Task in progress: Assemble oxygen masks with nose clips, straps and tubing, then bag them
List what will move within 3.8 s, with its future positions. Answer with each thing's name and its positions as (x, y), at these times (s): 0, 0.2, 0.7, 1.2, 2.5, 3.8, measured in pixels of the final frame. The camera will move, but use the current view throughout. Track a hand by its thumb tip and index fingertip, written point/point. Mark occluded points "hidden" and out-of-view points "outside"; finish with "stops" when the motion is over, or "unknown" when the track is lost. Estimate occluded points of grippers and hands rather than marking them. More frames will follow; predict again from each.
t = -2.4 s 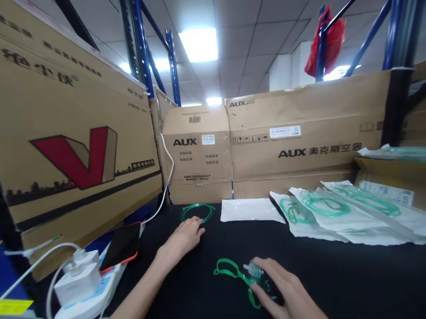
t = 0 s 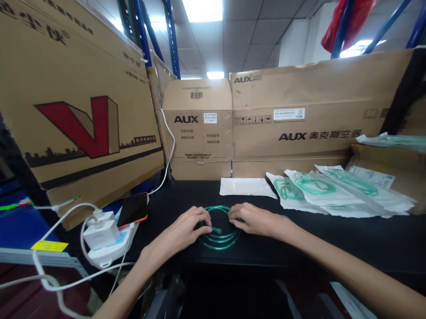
coiled green oxygen tubing: (218, 228) (223, 234) (225, 237) (227, 230) (225, 234) (227, 227)
clear oxygen mask with green strap: (283, 221) (283, 221) (283, 221) (283, 221) (264, 242) (261, 247)
left hand: (211, 228)/(211, 229) (214, 237)/(215, 237) (216, 245)/(218, 245) (226, 249)/(230, 250) (236, 242)/(240, 242) (228, 240)/(247, 237)
right hand: (229, 228)/(227, 224) (240, 238)/(232, 229) (243, 251)/(238, 240) (270, 220)/(266, 203) (256, 250)/(250, 230) (257, 255)/(250, 232)

